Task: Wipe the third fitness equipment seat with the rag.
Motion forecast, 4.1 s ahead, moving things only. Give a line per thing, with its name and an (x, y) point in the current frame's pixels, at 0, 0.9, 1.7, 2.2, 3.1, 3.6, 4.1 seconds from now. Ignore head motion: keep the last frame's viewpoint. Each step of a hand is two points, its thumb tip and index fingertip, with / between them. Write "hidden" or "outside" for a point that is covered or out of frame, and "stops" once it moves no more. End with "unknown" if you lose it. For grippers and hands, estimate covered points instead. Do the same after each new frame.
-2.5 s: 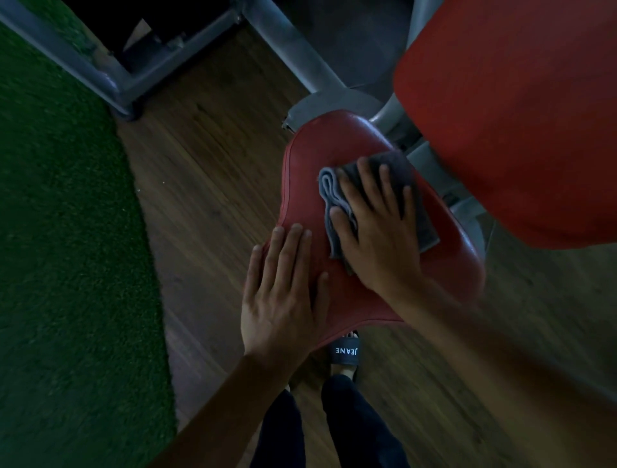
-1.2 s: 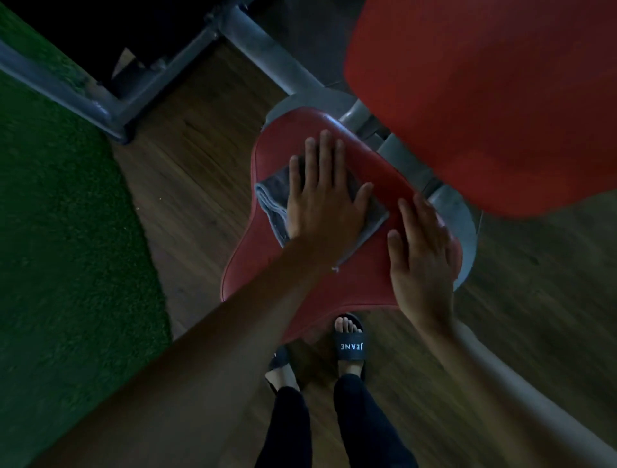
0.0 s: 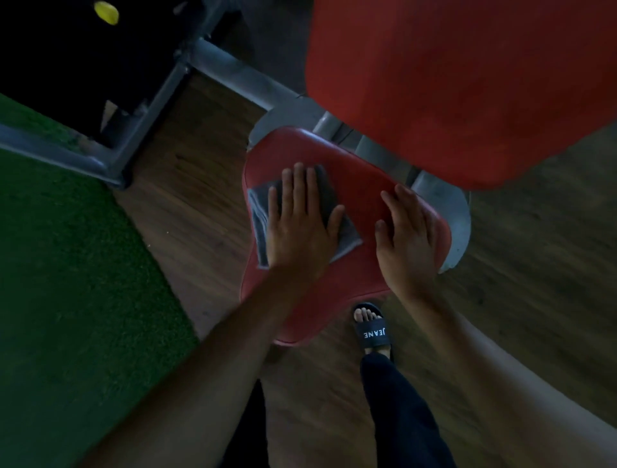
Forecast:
folded gray rag: (300, 215) (325, 166) (260, 182) (271, 244) (262, 301) (259, 321) (259, 308)
left hand: (337, 205)/(304, 172) (350, 181)/(353, 143) (258, 175)/(238, 147) (266, 241)/(251, 198) (247, 296)/(237, 254) (249, 319)/(228, 275) (251, 308)/(234, 266)
right hand: (382, 217)/(388, 191) (342, 233)/(358, 215) (305, 209)/(329, 186) (304, 249)/(322, 225) (322, 275)/(321, 256) (317, 277)/(317, 257) (318, 273)/(315, 252)

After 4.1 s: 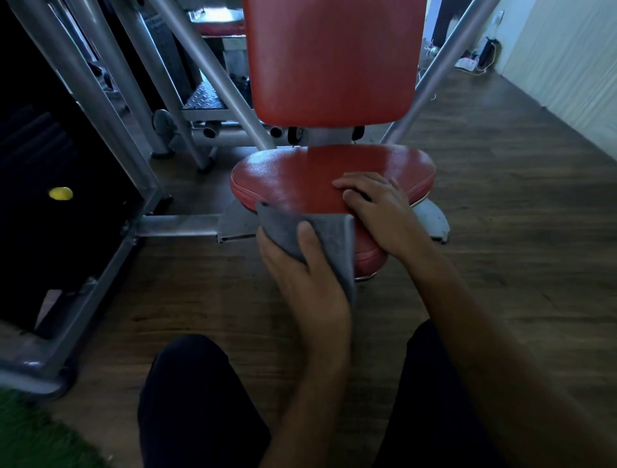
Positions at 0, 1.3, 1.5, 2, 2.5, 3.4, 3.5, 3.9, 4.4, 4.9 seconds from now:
folded gray rag: (313, 243) (345, 228) (355, 242) (375, 225) (407, 180) (422, 166) (412, 174) (371, 167) (365, 163) (364, 162)
left hand: (306, 220)/(263, 217) (320, 188)/(323, 175) (335, 188)/(343, 176) (365, 176)/(370, 166) (359, 170)/(370, 161) (360, 169)/(370, 159) (360, 169)/(370, 159) (304, 166)/(305, 171) (280, 172)/(293, 160) (279, 177)/(291, 165)
right hand: (347, 189)/(332, 179) (346, 199)/(371, 176) (357, 212)/(389, 196) (381, 197)/(392, 196) (414, 161)/(446, 169) (420, 146)/(413, 151) (417, 154)/(412, 158) (329, 157)/(334, 145) (328, 165)/(336, 148) (321, 168)/(326, 152)

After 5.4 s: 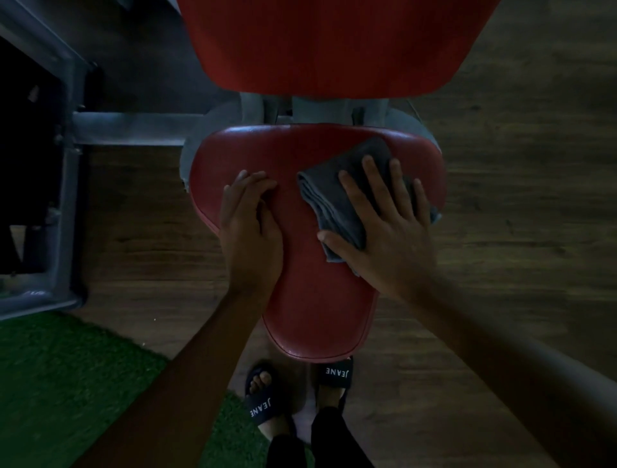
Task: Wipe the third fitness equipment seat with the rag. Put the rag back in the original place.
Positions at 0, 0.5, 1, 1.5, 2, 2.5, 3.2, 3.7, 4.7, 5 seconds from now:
folded gray rag: (359, 198) (358, 193) (373, 219) hidden hidden hidden hidden hidden outside outside
left hand: (254, 206)/(270, 183) (259, 205)/(274, 182) (265, 233)/(287, 208) unknown
right hand: (325, 232)/(348, 173) (341, 208)/(349, 172) (390, 234)/(390, 186) unknown

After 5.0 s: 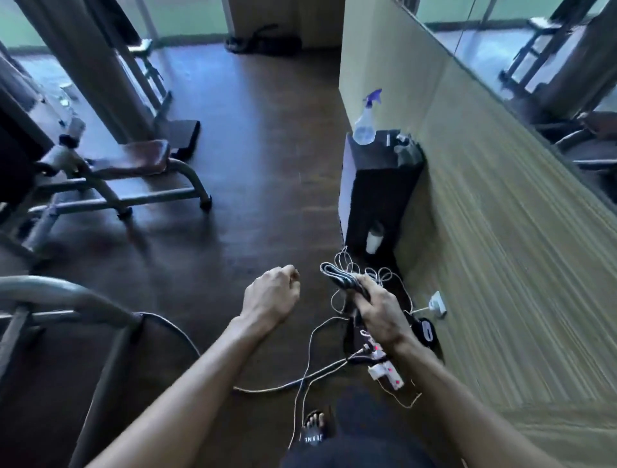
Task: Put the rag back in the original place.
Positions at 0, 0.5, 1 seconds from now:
folded gray rag: (346, 284) (356, 150) (377, 145)
left hand: (297, 280)/(299, 276) (333, 138)/(333, 143) (357, 149)/(359, 149)
right hand: (349, 292)/(342, 280) (355, 153)/(356, 150) (376, 148)/(382, 146)

